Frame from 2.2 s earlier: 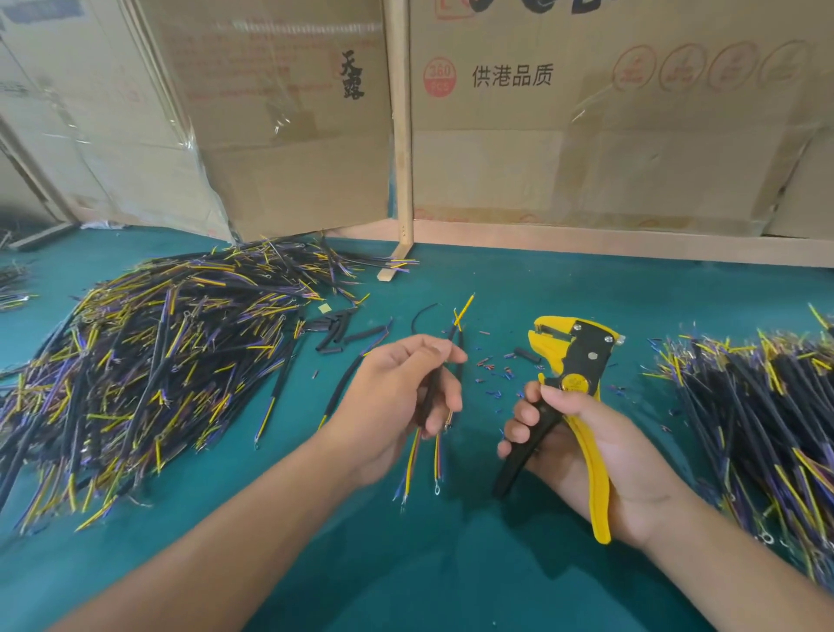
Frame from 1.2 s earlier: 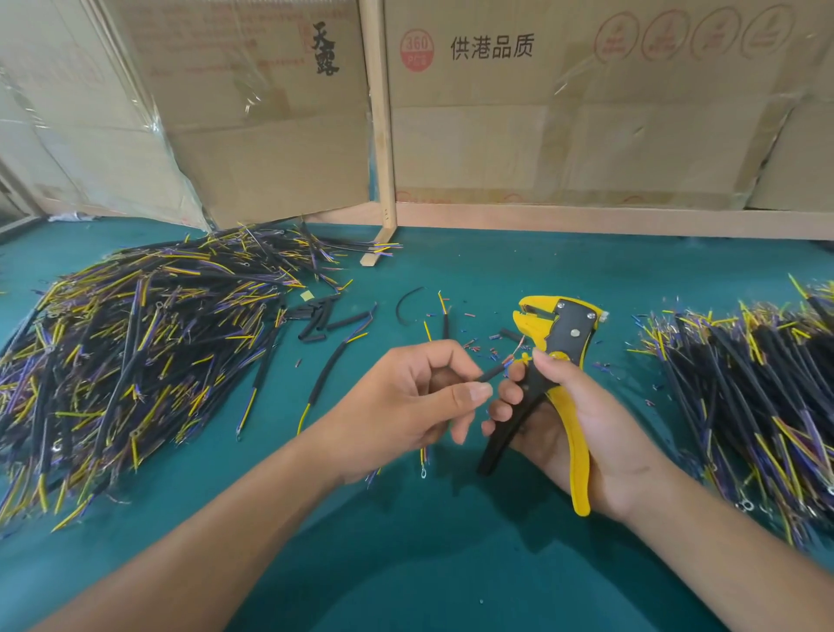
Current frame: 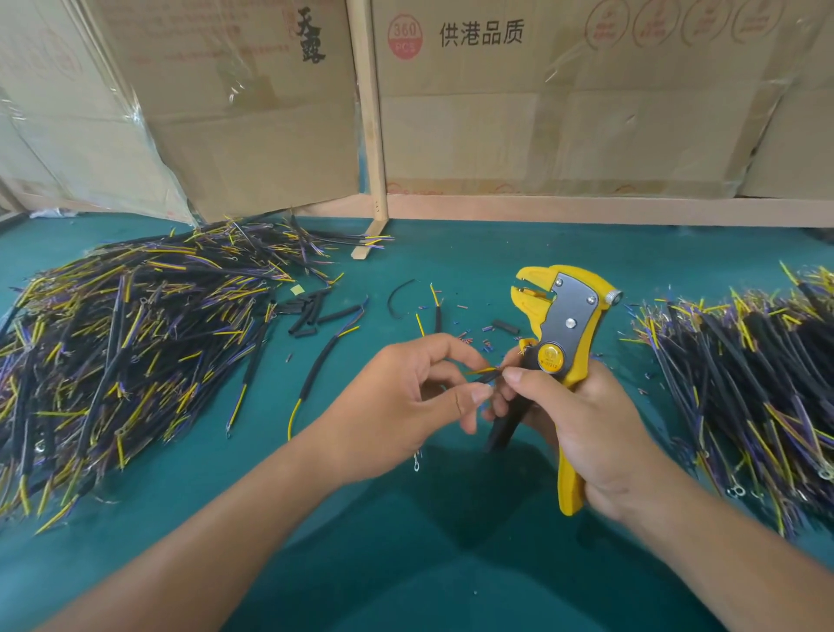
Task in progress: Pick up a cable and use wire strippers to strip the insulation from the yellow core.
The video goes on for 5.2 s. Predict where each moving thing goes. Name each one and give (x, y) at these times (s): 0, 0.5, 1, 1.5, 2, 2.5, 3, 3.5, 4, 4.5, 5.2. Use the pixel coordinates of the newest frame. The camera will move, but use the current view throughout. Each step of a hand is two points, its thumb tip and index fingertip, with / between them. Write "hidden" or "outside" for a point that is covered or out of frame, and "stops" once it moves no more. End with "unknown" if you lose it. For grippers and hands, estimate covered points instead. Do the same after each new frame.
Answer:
black cable with yellow core: (456, 383) (447, 381) (434, 381) (431, 383) (421, 384) (418, 382) (421, 386) (418, 380) (426, 382) (417, 374) (427, 386)
left hand: (485, 385)/(480, 373) (479, 381)/(479, 370) (477, 379)/(477, 367) (475, 380)/(476, 365) (470, 382)/(473, 369) (465, 381)/(469, 366) (469, 386)/(472, 373) (465, 380)/(468, 367) (474, 381)/(480, 368) (465, 371)/(471, 362) (475, 386)/(477, 378)
right hand: (508, 371)/(499, 375) (511, 372)/(498, 378) (512, 375)/(499, 380) (499, 368)/(504, 382) (511, 378)/(509, 387) (501, 379)/(502, 389) (500, 377)/(491, 378) (506, 379)/(496, 374) (500, 385)/(506, 396) (504, 369)/(499, 379) (505, 382)/(497, 389)

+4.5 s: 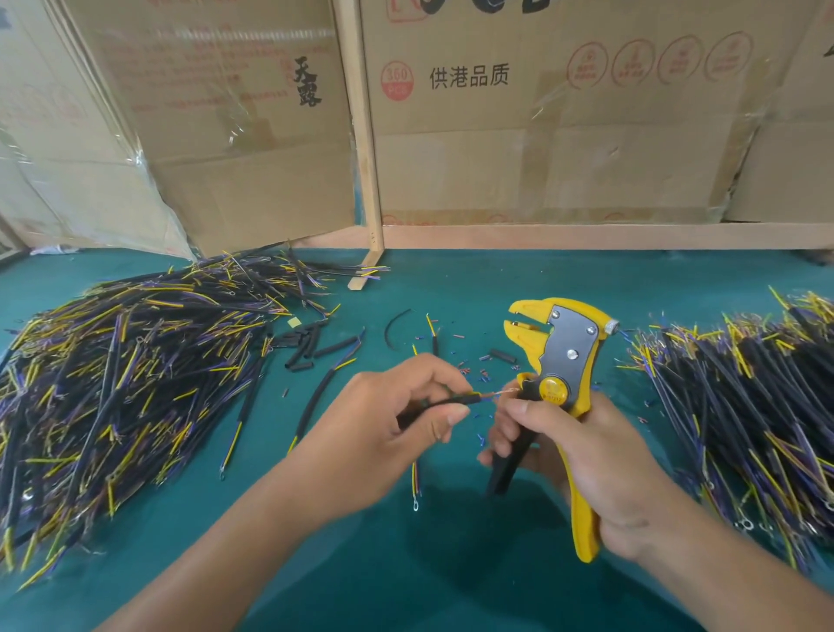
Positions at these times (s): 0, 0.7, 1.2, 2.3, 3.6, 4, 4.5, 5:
yellow and black wire stripper: (554, 394) (544, 402) (546, 402) (523, 416) (514, 428) (528, 411) (521, 419) (531, 420)
black cable with yellow core: (413, 412) (424, 424) (424, 422) (387, 382) (399, 398) (388, 390) stops
left hand: (462, 408)/(467, 398) (472, 423)/(474, 414) (467, 420)/(472, 408) (427, 369)/(429, 362) (432, 386)/(434, 399) (424, 373)/(426, 385) (434, 376)/(435, 388) (435, 382)/(436, 395)
right hand: (501, 404)/(497, 415) (502, 417)/(495, 425) (506, 417)/(502, 429) (483, 450)/(470, 455) (469, 456)/(469, 472) (487, 432)/(477, 446) (480, 442)/(477, 459) (484, 423)/(509, 470)

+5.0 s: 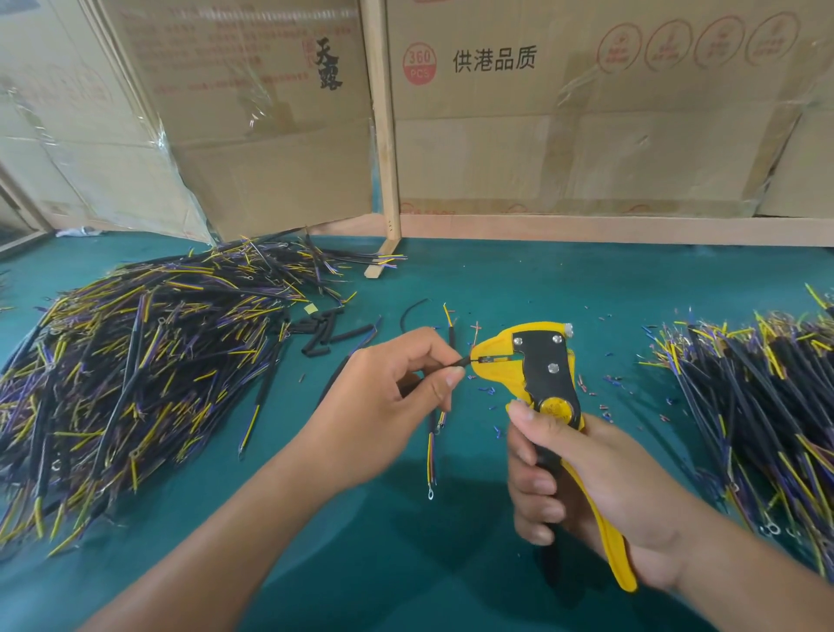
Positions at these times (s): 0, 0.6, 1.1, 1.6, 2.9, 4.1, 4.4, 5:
yellow and black wire stripper: (554, 413) (567, 401) (549, 408) (550, 411) (572, 402) (542, 414) (541, 440) (534, 412)
black cable with yellow core: (410, 382) (396, 371) (396, 366) (412, 385) (419, 383) (513, 408) (560, 410) (661, 415)
left hand: (455, 371)/(455, 384) (441, 363)/(438, 371) (435, 354)/(435, 360) (455, 364)/(453, 370) (462, 368)/(461, 371) (514, 348)/(511, 359) (661, 312)/(644, 340) (294, 376)/(263, 380)
right hand: (505, 414)/(528, 463) (516, 403)/(541, 447) (512, 432)/(500, 447) (511, 437)/(499, 450) (528, 393)/(548, 455) (522, 424)/(494, 416) (517, 426)/(504, 424) (516, 420)/(487, 416)

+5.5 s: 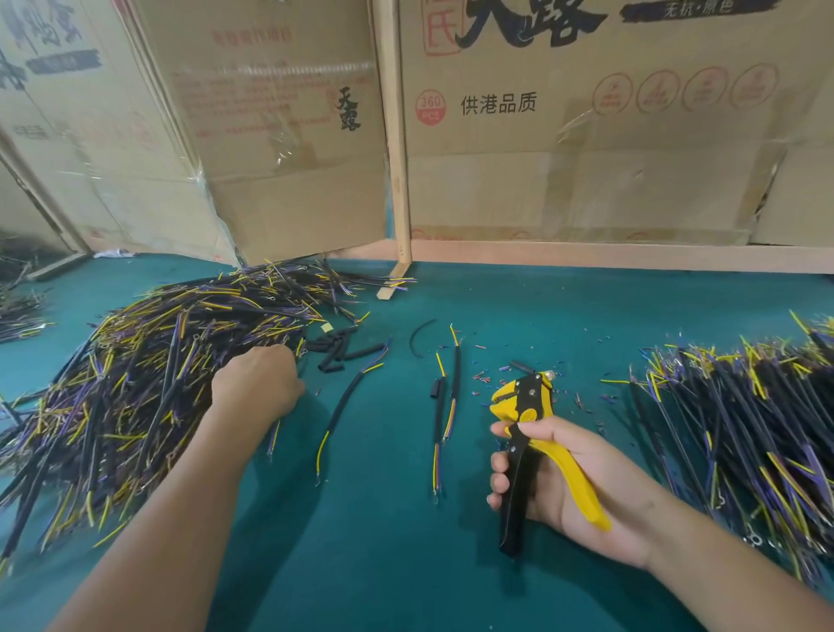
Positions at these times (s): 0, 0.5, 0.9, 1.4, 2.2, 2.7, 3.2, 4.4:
yellow and black wire stripper: (526, 426) (527, 425) (526, 424) (525, 425) (530, 413) (538, 411) (548, 409) (561, 398)
black cable with yellow core: (278, 425) (420, 384) (433, 386) (433, 394) (429, 370) (433, 371) (454, 394) (480, 404)
left hand: (290, 377)/(275, 380) (425, 378)/(417, 360) (441, 378)/(432, 348) (449, 359)/(464, 338) (469, 356)/(460, 364) (465, 361)/(462, 359) (495, 391)/(491, 388) (497, 403)/(496, 404)
right hand: (514, 428)/(488, 428) (511, 427)/(486, 428) (511, 427)/(485, 427) (509, 426)/(485, 427) (516, 450)/(474, 409) (519, 446)/(479, 402) (518, 415)/(499, 407) (532, 413)/(509, 389)

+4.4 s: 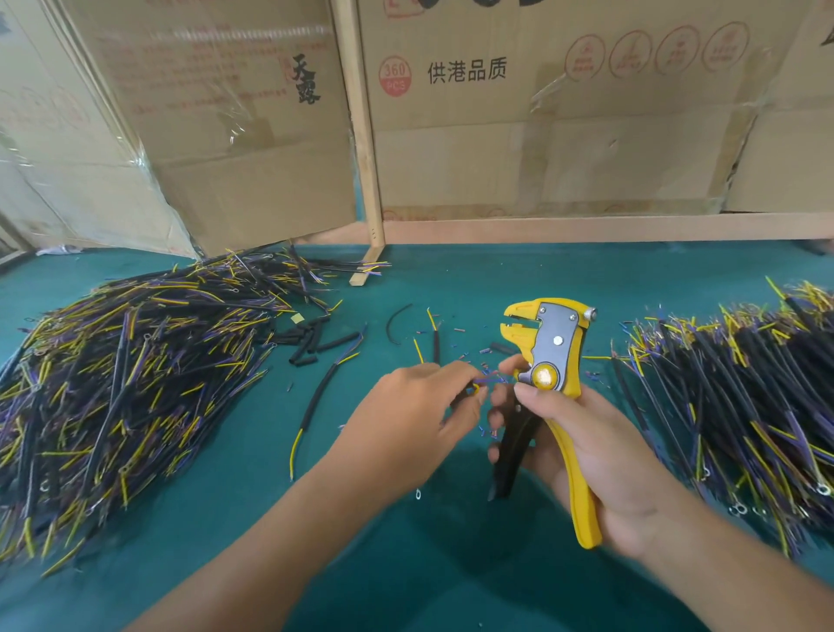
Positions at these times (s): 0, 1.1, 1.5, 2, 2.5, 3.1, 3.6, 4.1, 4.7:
yellow and black wire stripper: (545, 381) (555, 375) (523, 409) (536, 414) (542, 411) (544, 405) (536, 414) (528, 424) (533, 427)
black cable with yellow core: (459, 394) (441, 381) (406, 371) (409, 369) (417, 366) (410, 373) (397, 378) (403, 380) (408, 382)
left hand: (478, 389)/(477, 390) (476, 371)/(478, 387) (451, 352)/(447, 370) (448, 351)/(442, 367) (453, 348)/(446, 361) (447, 359)/(440, 362) (426, 381)/(421, 375) (432, 384)/(425, 364) (431, 386)/(435, 366)
right hand: (515, 398)/(490, 374) (517, 400)/(497, 368) (495, 426)/(456, 412) (499, 434)/(477, 446) (497, 420)/(511, 466) (504, 410)/(513, 454) unknown

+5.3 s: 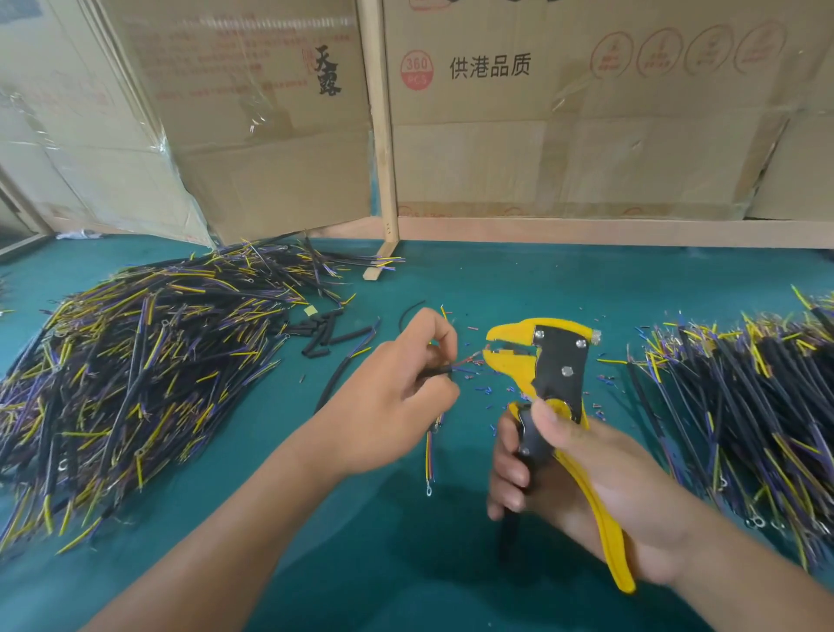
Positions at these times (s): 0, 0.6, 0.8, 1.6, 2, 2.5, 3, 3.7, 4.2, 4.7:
yellow and black wire stripper: (554, 413) (552, 392) (557, 390) (553, 391) stops
black cable with yellow core: hidden hidden hidden hidden hidden hidden (352, 338) (399, 344) (396, 340) (418, 340)
left hand: (443, 386)/(447, 365) (466, 360)/(461, 367) (481, 320)/(471, 358) (422, 305)/(408, 316) (263, 369)/(253, 367) (236, 368)/(249, 358) (359, 295)/(370, 280) (393, 311)/(402, 314) (387, 312)/(388, 287) (432, 329)/(437, 372)
right hand: (524, 413)/(505, 457) (526, 387)/(493, 409) (528, 382)/(502, 407) (522, 386)/(499, 412) stops

